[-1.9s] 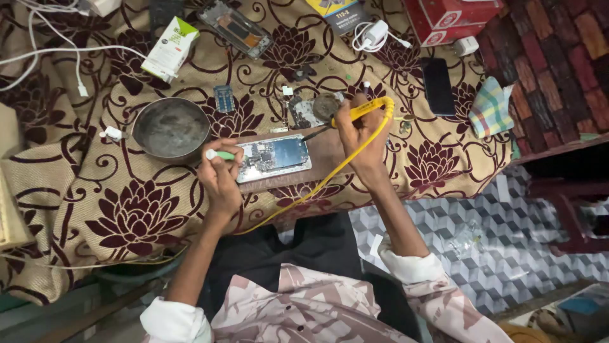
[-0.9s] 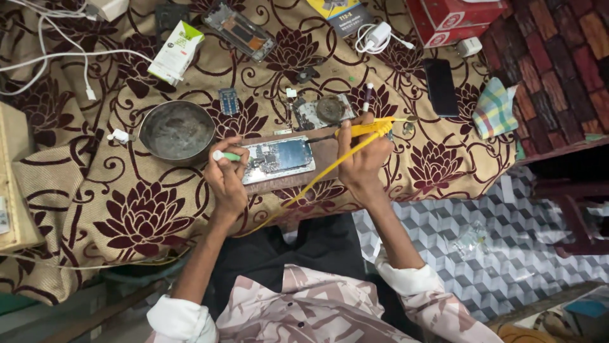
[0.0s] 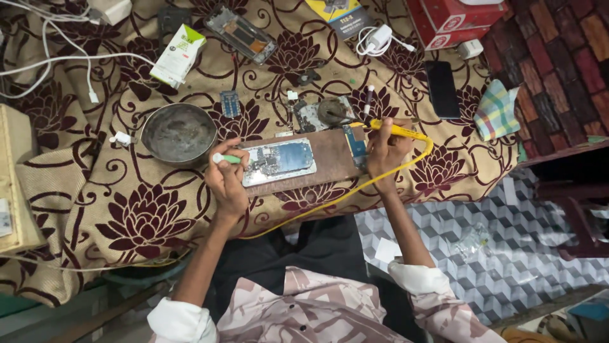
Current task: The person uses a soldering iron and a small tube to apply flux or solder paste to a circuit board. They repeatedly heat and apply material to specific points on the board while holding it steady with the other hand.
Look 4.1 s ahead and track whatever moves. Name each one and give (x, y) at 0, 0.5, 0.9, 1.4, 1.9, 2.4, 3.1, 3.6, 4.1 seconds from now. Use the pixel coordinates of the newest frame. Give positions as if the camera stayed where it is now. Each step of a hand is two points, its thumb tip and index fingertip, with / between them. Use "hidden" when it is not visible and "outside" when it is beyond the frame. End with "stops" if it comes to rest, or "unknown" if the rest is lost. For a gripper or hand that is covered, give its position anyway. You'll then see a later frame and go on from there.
yellow soldering iron: (379, 125) (375, 119) (371, 121) (378, 121) (373, 125) (369, 142) (338, 166) stops
right hand: (388, 119)/(384, 126) (379, 116)/(378, 120) (376, 118)/(374, 123) (381, 119)/(379, 122) (375, 123)/(373, 122) (387, 136)/(375, 138) (354, 163)/(346, 162) stops

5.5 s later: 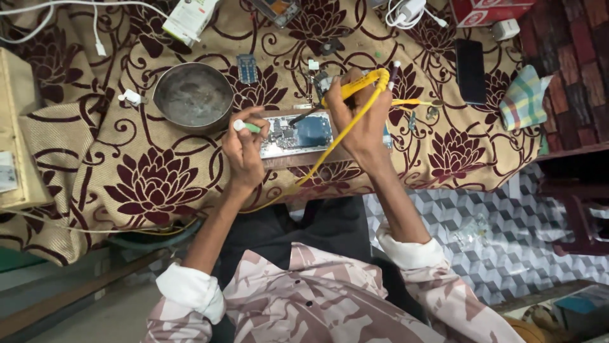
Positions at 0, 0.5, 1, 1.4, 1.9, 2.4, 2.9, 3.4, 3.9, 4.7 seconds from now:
yellow soldering iron: (343, 93) (348, 96) (341, 99) (348, 130) (342, 153) (356, 157) (411, 112) (400, 110) (390, 113) (391, 100)
right hand: (335, 82)/(338, 94) (333, 85)/(335, 94) (329, 82)/(328, 81) (342, 110)/(342, 126) (342, 144)/(346, 157) (364, 150)/(363, 157) (406, 102)/(408, 101) (395, 99)/(397, 98) (387, 106)/(386, 105) (385, 90)/(387, 96)

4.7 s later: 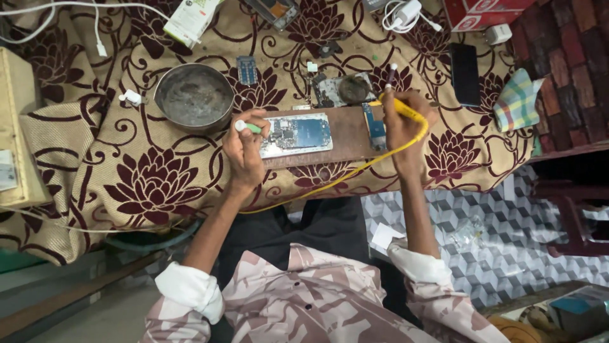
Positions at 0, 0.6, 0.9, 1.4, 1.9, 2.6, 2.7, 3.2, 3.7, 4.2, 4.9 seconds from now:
yellow soldering iron: (392, 103) (395, 108) (390, 114) (391, 117) (396, 115) (410, 111) (405, 111) (387, 116) (402, 120) (374, 140) (363, 156)
right hand: (387, 93)/(388, 100) (391, 95)/(392, 104) (386, 102)/(387, 112) (386, 105)/(387, 115) (395, 102)/(392, 113) (406, 99)/(404, 112) (403, 98)/(404, 112) (386, 104)/(388, 117) (399, 127)/(405, 109) (389, 148)/(380, 137) (387, 146)/(380, 150)

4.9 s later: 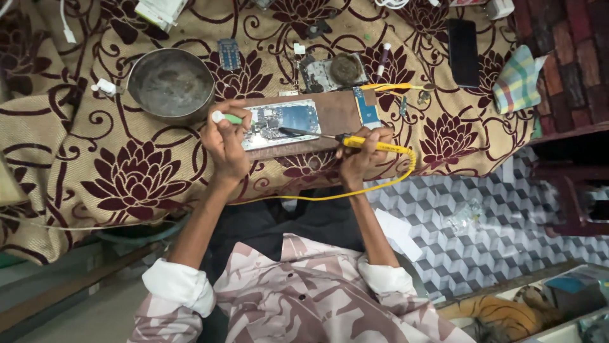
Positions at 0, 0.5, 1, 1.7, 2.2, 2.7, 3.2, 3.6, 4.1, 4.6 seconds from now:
yellow soldering iron: (352, 142) (351, 140) (349, 132) (345, 134) (341, 115) (325, 85) (325, 105) (325, 79) (317, 87) (310, 79)
right hand: (377, 132)/(370, 135) (374, 131)/(368, 135) (374, 127)/(364, 131) (368, 126)/(362, 134) (360, 99)/(357, 114) (319, 67)/(325, 79) (303, 112)/(295, 92) (308, 61)/(318, 79) (293, 74)/(302, 75) (300, 75)/(305, 76)

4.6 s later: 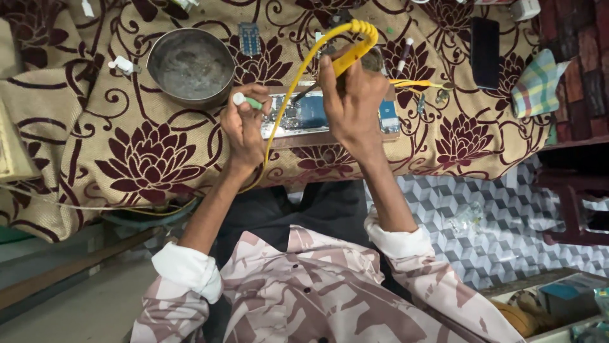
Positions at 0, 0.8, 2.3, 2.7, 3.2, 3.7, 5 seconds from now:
yellow soldering iron: (337, 67) (356, 64) (358, 86) (362, 91) (368, 106) (393, 111) (369, 118)
right hand: (328, 61)/(331, 64) (348, 55)/(343, 65) (376, 64)/(356, 81) (375, 78)/(367, 87) (388, 106)/(382, 96) (427, 109)/(402, 107) (398, 111)/(377, 115)

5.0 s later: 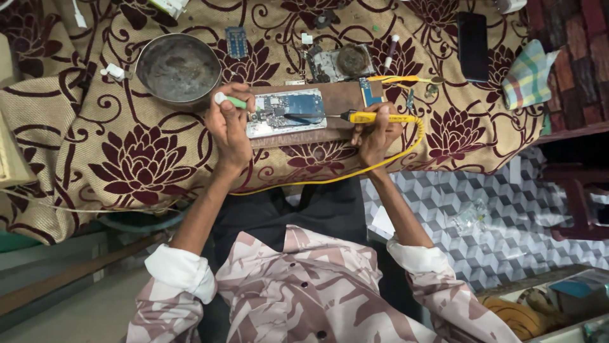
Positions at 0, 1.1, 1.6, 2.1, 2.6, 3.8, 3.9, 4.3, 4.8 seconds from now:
yellow soldering iron: (360, 117) (359, 123) (352, 122) (338, 119) (311, 137) (338, 86) (332, 84) (335, 68) (323, 74)
green and white screwdriver: (235, 102) (236, 101) (232, 100) (234, 97) (242, 101) (261, 131) (268, 131) stops
left hand: (224, 104)/(246, 90) (225, 104)/(248, 91) (224, 103)/(248, 91) (224, 102)/(248, 86) (231, 104)/(249, 89) (248, 153)/(258, 137) (276, 179)/(278, 178) (352, 154)/(357, 140) (368, 128)/(362, 107)
right hand: (388, 108)/(368, 114) (385, 113)/(373, 118) (376, 111)/(365, 120) (352, 117)/(353, 110) (303, 116)/(314, 133) (329, 71)/(339, 85) (322, 75)/(332, 82) (321, 61)/(337, 61) (312, 67)/(327, 71)

